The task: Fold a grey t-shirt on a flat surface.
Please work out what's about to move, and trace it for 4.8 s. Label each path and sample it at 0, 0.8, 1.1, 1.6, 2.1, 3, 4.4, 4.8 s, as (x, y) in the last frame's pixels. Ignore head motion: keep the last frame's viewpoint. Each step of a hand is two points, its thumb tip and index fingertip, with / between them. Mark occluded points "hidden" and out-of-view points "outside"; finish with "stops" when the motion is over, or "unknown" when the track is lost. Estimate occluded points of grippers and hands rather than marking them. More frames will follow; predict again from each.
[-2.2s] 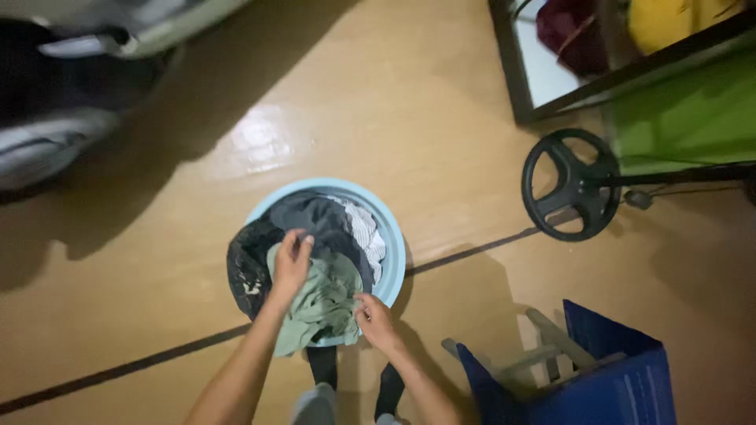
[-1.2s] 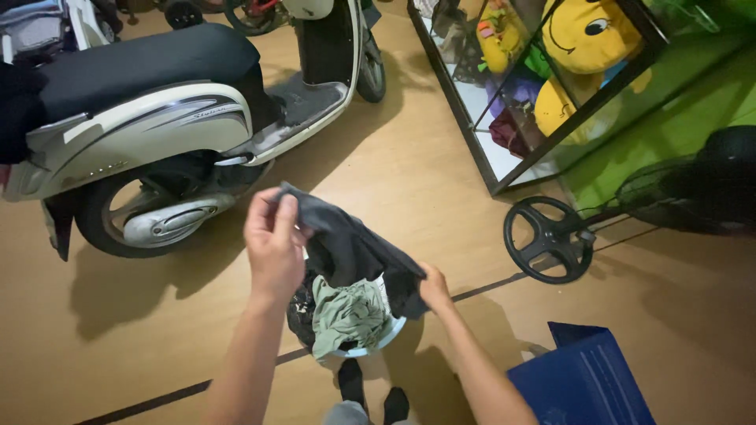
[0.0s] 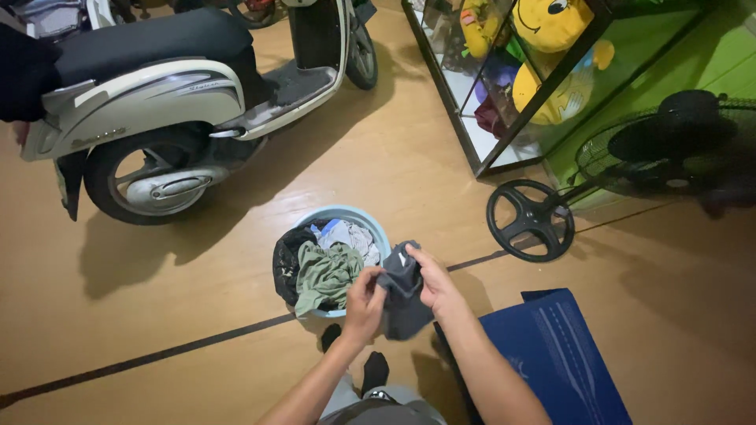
grey t-shirt: (403, 290) (371, 293) (390, 296) (386, 314) (387, 284) (413, 313) (391, 315) (393, 323)
left hand: (387, 287)/(389, 278) (368, 276)/(366, 275) (373, 275)/(373, 274) (441, 351)/(441, 345) (410, 314)/(392, 298) (412, 316)/(397, 316) (341, 258)/(341, 261) (385, 392)/(369, 339)
right hand: (409, 247)/(403, 249) (383, 283)/(381, 269) (416, 270)/(412, 254) (364, 314)/(364, 305) (344, 263)/(338, 264) (361, 239)/(361, 243) (334, 314)/(323, 269) (348, 309)/(349, 289)

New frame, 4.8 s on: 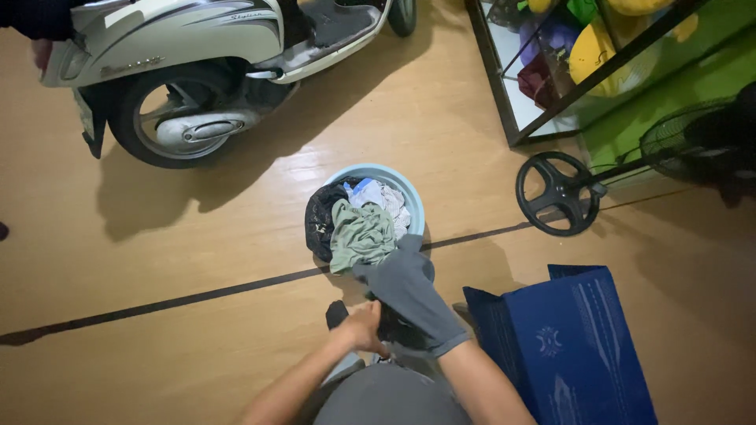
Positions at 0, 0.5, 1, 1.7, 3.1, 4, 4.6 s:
grey t-shirt: (408, 295) (404, 287) (402, 279) (388, 252) (349, 256) (396, 250) (379, 250)
left hand: (385, 356)/(375, 304) (413, 339)/(410, 313) (358, 280)/(364, 263) (300, 255)/(289, 245) (293, 219)/(318, 221) (378, 263)/(378, 257) (385, 264)/(389, 248)
right hand: (371, 275)/(375, 255) (344, 244)/(368, 263) (388, 271)/(389, 275) (469, 238)/(465, 222) (406, 259)/(398, 255) (389, 250)/(380, 245) (361, 281)/(359, 267)

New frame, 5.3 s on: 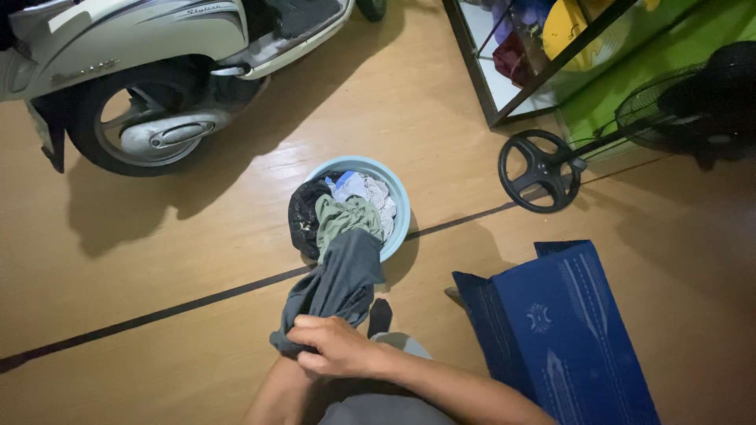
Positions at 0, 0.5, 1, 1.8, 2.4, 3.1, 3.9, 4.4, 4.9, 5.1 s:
grey t-shirt: (334, 286) (347, 275) (339, 284) (363, 270) (355, 257) (344, 247) (329, 271) (322, 249) (333, 248) (362, 252)
left hand: (351, 270)/(362, 256) (323, 293)/(338, 284) (366, 249)/(380, 246) (323, 276)/(336, 266) (181, 267)/(188, 264) (221, 221)/(233, 217) (264, 230)/(278, 234) (188, 235)/(196, 233) (259, 267)/(252, 260) (342, 255)/(339, 227)
right hand: (302, 355)/(296, 343) (309, 337)/(305, 325) (307, 362)/(303, 351) (430, 228)/(427, 225) (504, 212)/(503, 211) (478, 269)/(476, 269) (376, 273)/(382, 242) (413, 226)/(412, 219) (398, 227)/(393, 225) (384, 236)/(381, 233)

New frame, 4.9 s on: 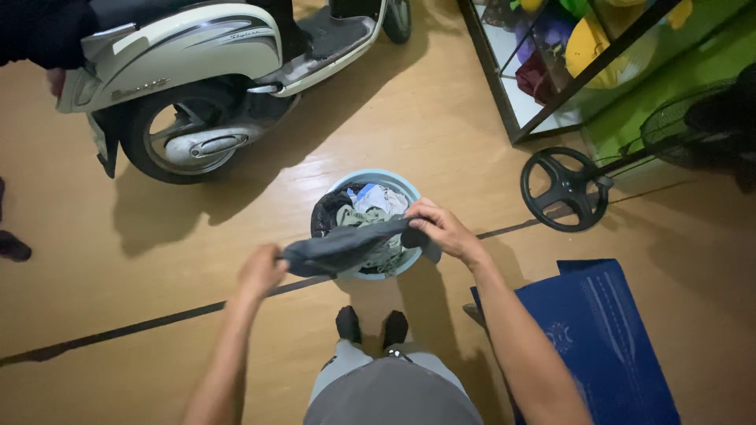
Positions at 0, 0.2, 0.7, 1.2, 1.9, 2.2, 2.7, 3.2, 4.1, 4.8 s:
grey t-shirt: (352, 246) (379, 248) (388, 253) (370, 238) (351, 255) (350, 255) (355, 248) (360, 246) (397, 226) (375, 218)
left hand: (284, 264)/(278, 257) (360, 250)/(358, 225) (387, 229)/(387, 225) (372, 216)/(373, 210) (351, 235)/(344, 236) (344, 238)/(336, 236) (328, 231)/(324, 234) (330, 222)/(327, 226) (309, 215)/(307, 211) (308, 206)/(307, 200)
right hand: (412, 223)/(407, 222) (399, 232)/(396, 230) (414, 230)/(410, 222) (404, 218)/(411, 201) (391, 215)/(381, 207) (381, 241)/(371, 231) (395, 228)/(392, 227) (395, 231)/(398, 221) (467, 207)/(462, 201) (480, 202)/(484, 201)

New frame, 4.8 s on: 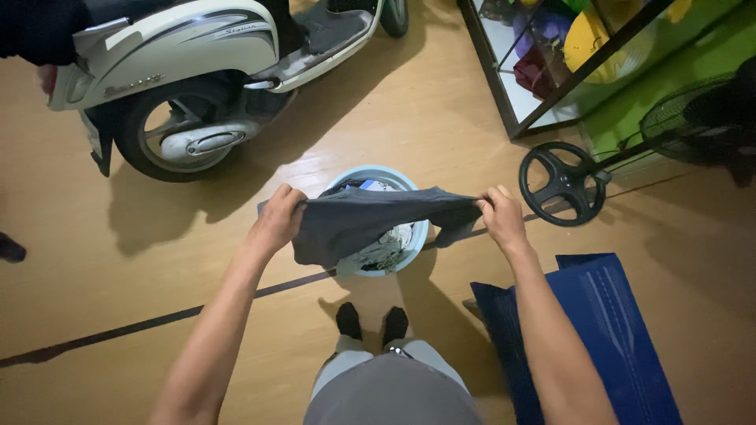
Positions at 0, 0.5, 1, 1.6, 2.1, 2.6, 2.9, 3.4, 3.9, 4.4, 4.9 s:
grey t-shirt: (372, 218) (386, 215) (390, 221) (393, 205) (401, 208) (422, 221) (433, 226) (488, 258) (587, 321) outside outside
left hand: (305, 207)/(304, 201) (305, 209)/(298, 206) (298, 206)/(302, 201) (291, 176)/(292, 169) (290, 156)/(292, 150) (327, 168)/(327, 168) (339, 164)/(339, 159) (398, 205)/(394, 196) (489, 278)/(489, 271) outside outside
right hand: (479, 201)/(482, 199) (484, 188)/(484, 187) (482, 207)/(490, 204) (516, 198)/(514, 194) (497, 222)/(511, 218) (544, 244)/(537, 227) (565, 253)/(565, 253) (635, 303)/(634, 297) outside outside outside

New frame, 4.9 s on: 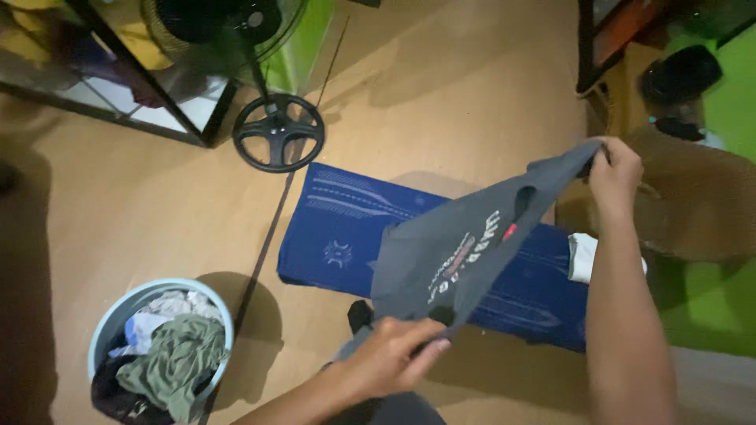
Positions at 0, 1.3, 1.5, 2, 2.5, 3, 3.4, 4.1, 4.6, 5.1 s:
grey t-shirt: (467, 248) (598, 260) (539, 221) (422, 268) (376, 267) (371, 271) (377, 271) (386, 265) (393, 262) (409, 256)
left hand: (443, 348)/(443, 338) (563, 406)/(569, 397) (500, 363)/(501, 357) (341, 320)/(341, 314) (281, 309)/(283, 306) (271, 305)/(273, 304) (274, 300)/(273, 298) (297, 235)/(285, 233) (298, 231)/(288, 230) (348, 201)/(343, 190)
right hand: (600, 149)/(589, 142) (705, 94)/(688, 93) (589, 93)/(580, 88) (420, 144)/(417, 141) (348, 151)/(345, 152) (331, 159)/(331, 160) (330, 171)/(328, 168) (333, 219)/(330, 208) (393, 240)/(392, 231) (484, 231)/(484, 224)

